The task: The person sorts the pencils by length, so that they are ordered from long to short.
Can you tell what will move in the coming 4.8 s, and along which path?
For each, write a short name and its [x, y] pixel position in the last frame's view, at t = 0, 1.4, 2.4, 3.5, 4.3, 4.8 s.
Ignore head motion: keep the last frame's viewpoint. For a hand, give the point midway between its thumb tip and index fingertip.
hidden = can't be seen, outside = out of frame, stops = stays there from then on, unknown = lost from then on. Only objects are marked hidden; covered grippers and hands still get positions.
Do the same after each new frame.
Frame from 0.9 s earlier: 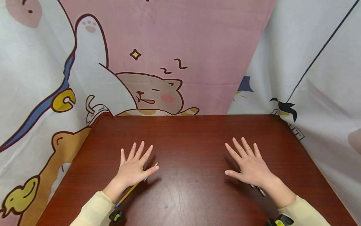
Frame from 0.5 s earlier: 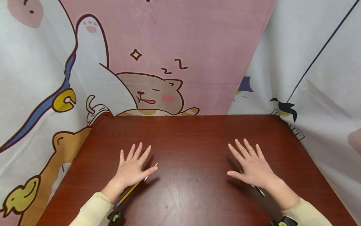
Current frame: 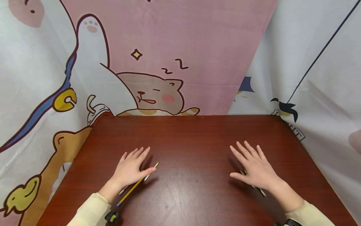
left hand: [155, 159] [131, 166] [126, 175] [128, 179] stops
right hand: [235, 161] [259, 167] [265, 174] stops

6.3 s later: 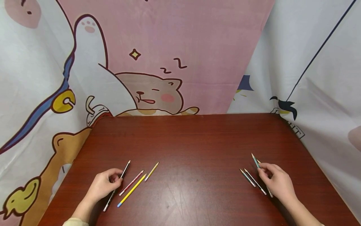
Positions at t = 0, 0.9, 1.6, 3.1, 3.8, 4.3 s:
long black pencil: [117, 185] [135, 169] [150, 157] [155, 144] stops
long teal pencil: [262, 174] [238, 167] [216, 163] [193, 162] [191, 163] [186, 161]
left hand: [125, 178] [141, 163] [156, 151] [159, 138] stops
right hand: [264, 169] [240, 161] [218, 157] [196, 156] [193, 157] [188, 154]

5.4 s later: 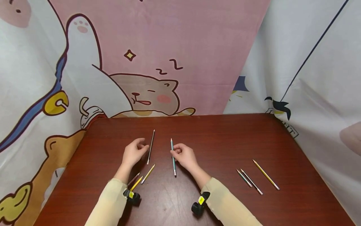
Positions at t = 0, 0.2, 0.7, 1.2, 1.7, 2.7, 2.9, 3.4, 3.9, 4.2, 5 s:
long teal pencil: [173, 158] [173, 156] [171, 153] [168, 151] [165, 149] [165, 151] [163, 149] [160, 147] stops
left hand: [150, 143] [149, 146] [145, 158] [140, 170] [137, 175] [135, 180] [134, 181] [134, 185] [135, 185] [134, 185] [136, 187]
right hand: [176, 151] [175, 150] [173, 148] [171, 145] [169, 144] [168, 151] [166, 150] [163, 147] [162, 148] [161, 148] [174, 155]

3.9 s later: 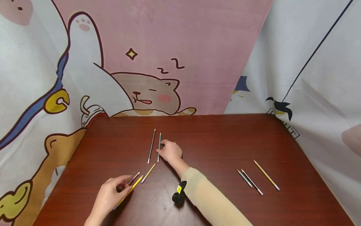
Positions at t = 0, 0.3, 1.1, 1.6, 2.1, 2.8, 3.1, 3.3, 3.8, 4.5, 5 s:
right hand: [162, 147] [162, 147] [175, 154] [193, 156] [217, 159] [245, 163] [257, 164] [264, 164] [267, 170] stops

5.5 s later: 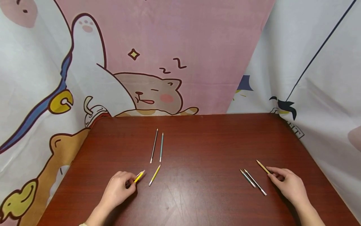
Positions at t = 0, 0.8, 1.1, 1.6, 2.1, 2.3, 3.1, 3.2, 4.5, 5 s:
thick yellow pencil with blue end: [133, 184] [134, 183] [137, 182] [144, 177] [152, 173] [155, 171] [162, 157] [163, 155] [168, 150] [169, 151]
thin pale yellow pencil: [270, 174] [271, 172] [268, 169] [257, 163] [242, 159] [235, 159] [212, 158] [210, 156] [192, 151] [189, 150]
left hand: [138, 183] [139, 180] [142, 178] [149, 173] [156, 169] [159, 166] [166, 152] [167, 150] [173, 145] [173, 145]
right hand: [273, 173] [274, 170] [272, 167] [261, 162] [245, 158] [239, 157] [215, 156] [213, 155] [195, 150] [192, 149]

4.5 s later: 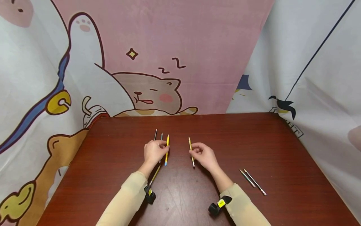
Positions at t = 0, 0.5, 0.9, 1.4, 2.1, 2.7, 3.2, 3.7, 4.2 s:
thin pale yellow pencil: [192, 151] [189, 151] [183, 151] [180, 150] [177, 150] [175, 150] stops
right hand: [194, 150] [191, 149] [186, 149] [183, 147] [180, 148] [178, 147] stops

